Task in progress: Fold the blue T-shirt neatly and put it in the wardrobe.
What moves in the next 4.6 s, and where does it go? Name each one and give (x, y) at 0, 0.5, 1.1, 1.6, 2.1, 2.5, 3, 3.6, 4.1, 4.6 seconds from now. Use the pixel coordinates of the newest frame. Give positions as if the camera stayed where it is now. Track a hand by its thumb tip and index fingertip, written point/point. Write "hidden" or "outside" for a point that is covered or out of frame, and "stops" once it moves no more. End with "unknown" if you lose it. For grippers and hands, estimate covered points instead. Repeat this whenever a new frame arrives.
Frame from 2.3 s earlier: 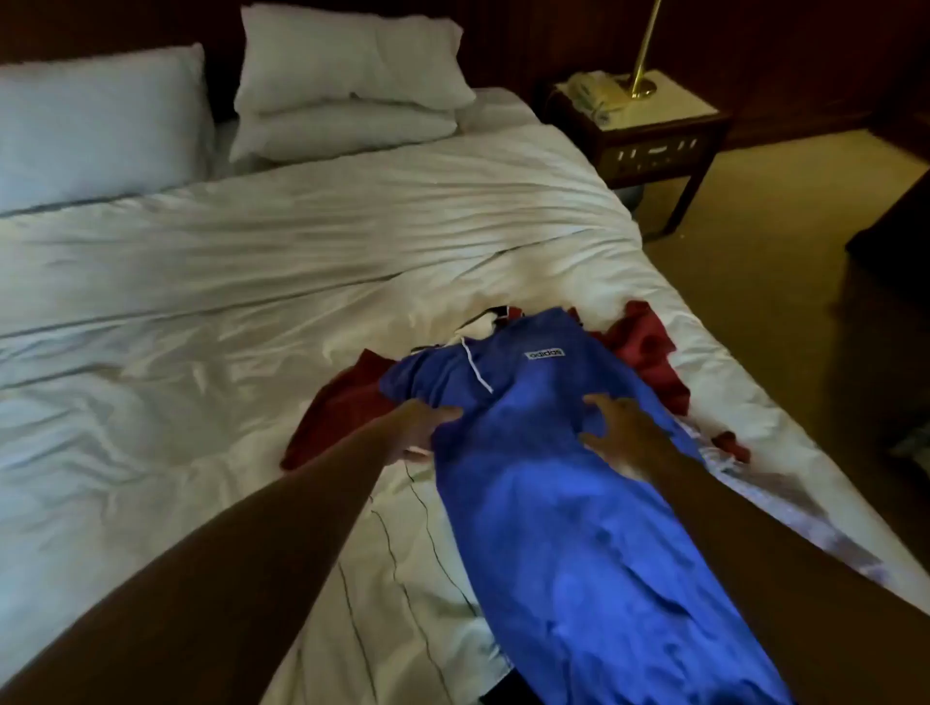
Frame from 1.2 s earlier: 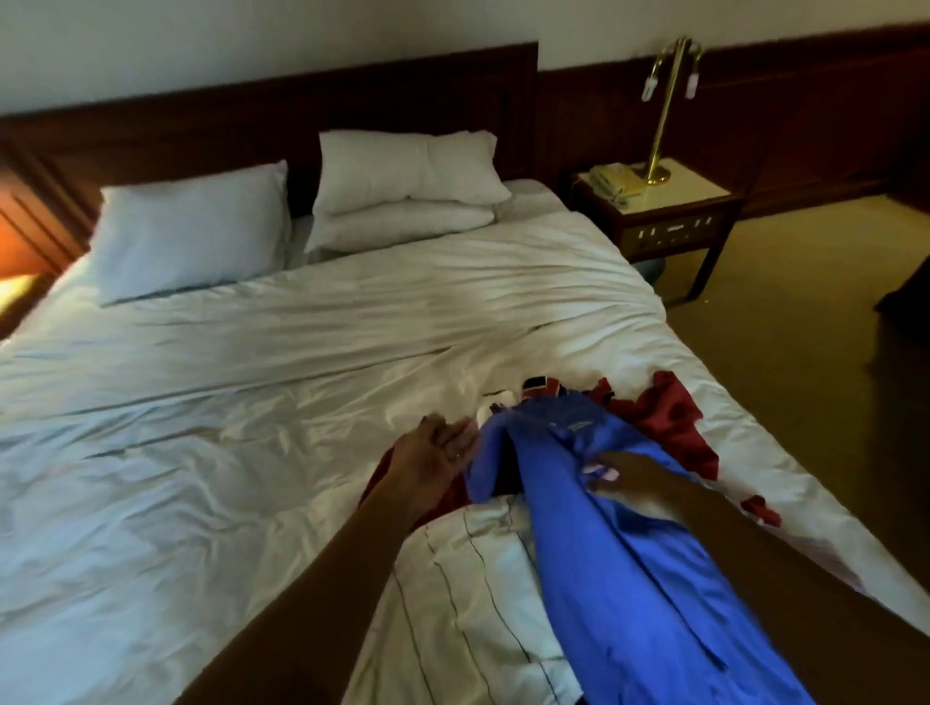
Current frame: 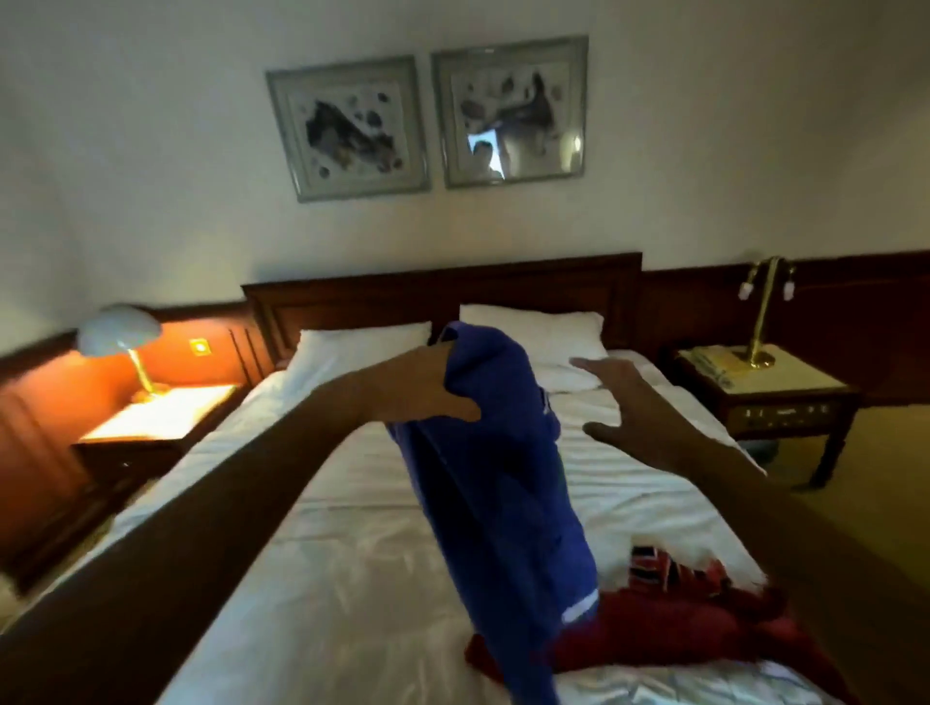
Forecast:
blue T-shirt with white trim: (501, 487) (265, 535) outside outside outside outside outside outside outside outside
right hand: (583, 431)/(574, 363) (165, 492)/(168, 392) (112, 521)/(115, 514) outside outside outside outside outside outside (306, 686)/(314, 657)

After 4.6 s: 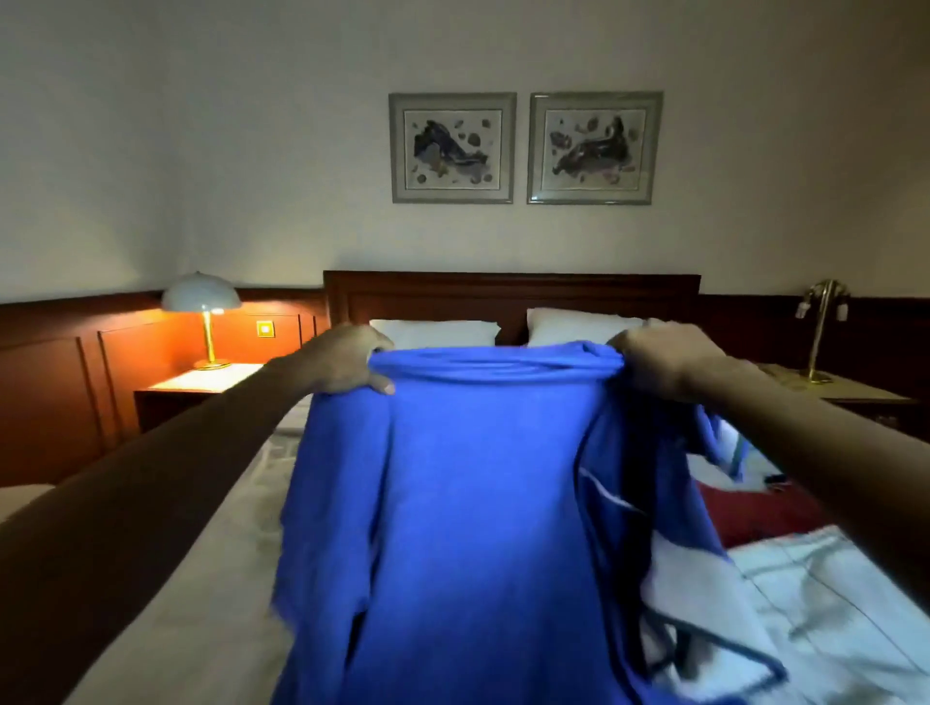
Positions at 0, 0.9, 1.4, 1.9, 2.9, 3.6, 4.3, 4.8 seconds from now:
blue T-shirt with white trim: (487, 516) (468, 553) (463, 603) (479, 631) (456, 625) (453, 639) (460, 635) (452, 631)
left hand: (392, 394)/(377, 380) (316, 601)/(328, 595) unknown
right hand: (621, 381)/(620, 365) (643, 651)/(629, 646) outside outside outside/(519, 689) (488, 676)/(496, 639) (458, 540)/(467, 512) (465, 530)/(477, 515)

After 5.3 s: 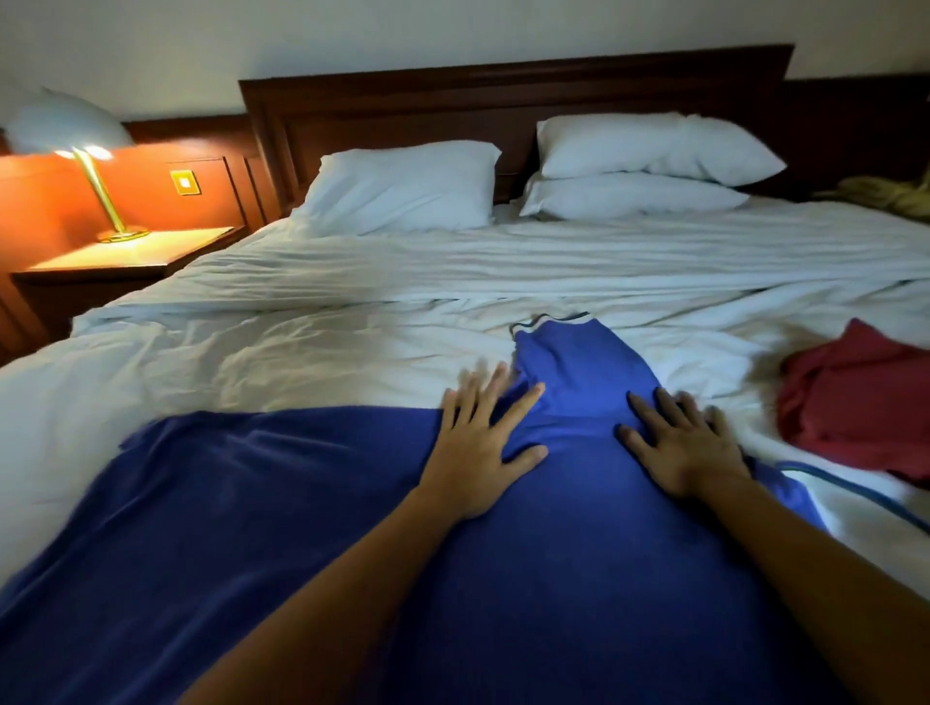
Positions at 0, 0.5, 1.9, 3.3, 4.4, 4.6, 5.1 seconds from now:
blue T-shirt with white trim: (465, 560) (465, 560) (465, 560) (484, 573) (474, 522) (472, 522) (461, 531)
left hand: (546, 449)/(539, 389) (550, 405)/(557, 379) (454, 701)/(447, 582) outside outside/(33, 701) outside outside
right hand: (621, 428)/(634, 389) (607, 407)/(604, 367) (884, 635)/(856, 599) unknown

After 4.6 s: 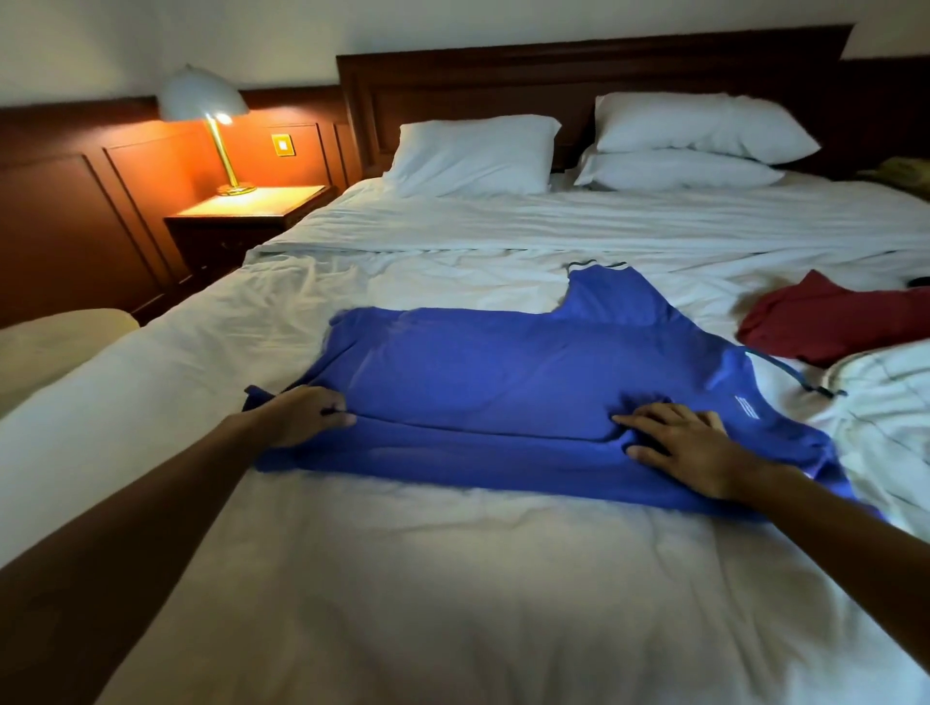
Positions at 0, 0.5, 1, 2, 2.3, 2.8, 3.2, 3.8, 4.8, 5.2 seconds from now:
left hand: (355, 419)/(339, 429) (306, 461)/(308, 439) (307, 409)/(312, 398) (665, 398)/(659, 385) (654, 334)/(632, 352) (630, 391)/(603, 412) (636, 409)/(639, 382) (585, 442)/(595, 417) (362, 406)/(352, 412) (356, 403)/(337, 407)
right hand: (633, 450)/(616, 418) (607, 399)/(639, 402) (670, 422)/(703, 372) (727, 425)/(719, 365) (723, 423)/(727, 377) (755, 396)/(763, 392) (755, 441)/(734, 405) (742, 448)/(724, 408) (671, 383)/(670, 389) (660, 394)/(664, 387)

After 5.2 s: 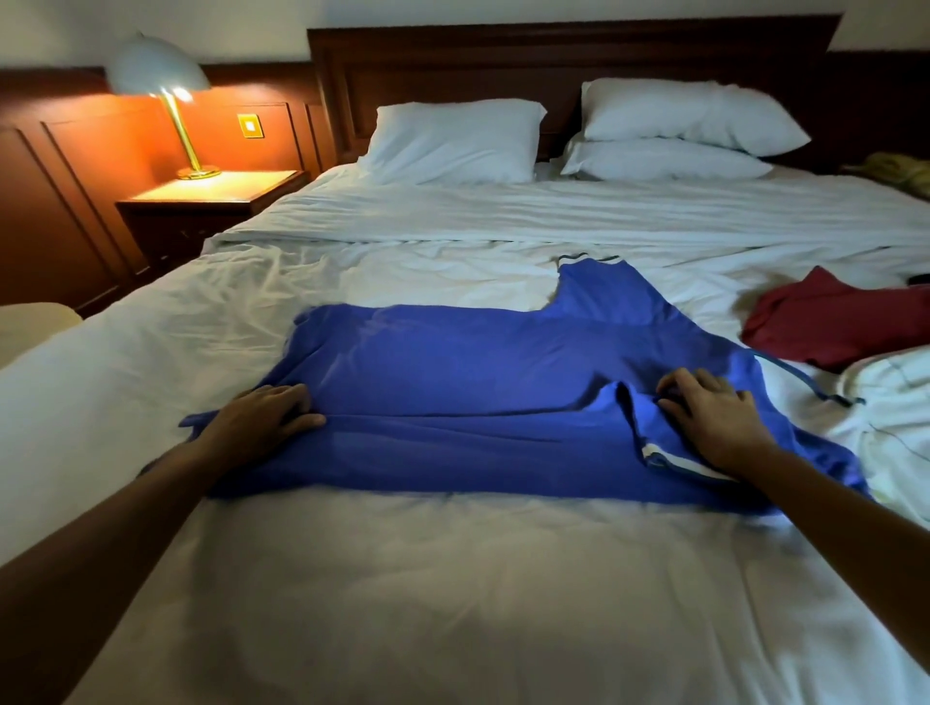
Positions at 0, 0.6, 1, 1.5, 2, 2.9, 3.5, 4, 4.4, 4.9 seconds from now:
blue T-shirt with white trim: (516, 400) (508, 399) (514, 398) (527, 414) (556, 544) (525, 535) (533, 542) (578, 579) (579, 595) (573, 606)
left hand: (321, 417)/(299, 421) (295, 422)/(300, 382) (312, 493)/(376, 444) (274, 464)/(353, 437) (187, 686)/(285, 631) (459, 441)/(443, 388) (385, 415)/(420, 403) (302, 484)/(327, 458) (272, 527)/(298, 497) (543, 548)/(556, 497)
right hand: (664, 404)/(667, 396) (674, 434)/(678, 384) (745, 522)/(667, 453) (818, 496)/(708, 469) outside (608, 431)/(587, 385) (750, 450)/(745, 416) outside/(929, 562) (873, 583)/(926, 577) outside/(906, 648)

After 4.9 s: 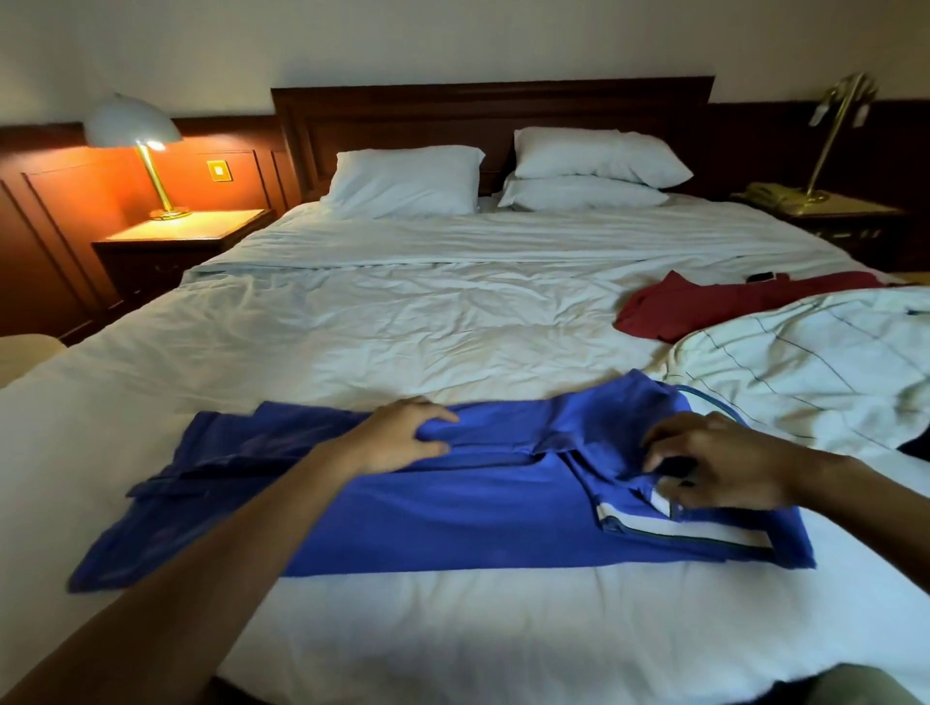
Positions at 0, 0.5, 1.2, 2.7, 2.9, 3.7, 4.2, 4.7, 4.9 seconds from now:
blue T-shirt with white trim: (465, 487) (460, 490) (482, 491) (463, 494) (468, 494) (441, 493) (437, 498) (413, 499) (419, 499)
left hand: (445, 452)/(456, 424) (588, 439)/(584, 444) (611, 438)/(615, 417) (482, 423)/(477, 405) (407, 425)/(389, 421) (322, 390)/(300, 404) (304, 414)/(284, 420) (263, 387)/(265, 392) (255, 401)/(258, 403)
right hand: (664, 492)/(645, 476) (727, 512)/(660, 456) (655, 336)/(661, 355) (593, 410)/(599, 405) (535, 412)/(534, 393) (543, 404)/(548, 407) (460, 432)/(453, 407) (448, 409)/(450, 412) (446, 424)/(442, 419)

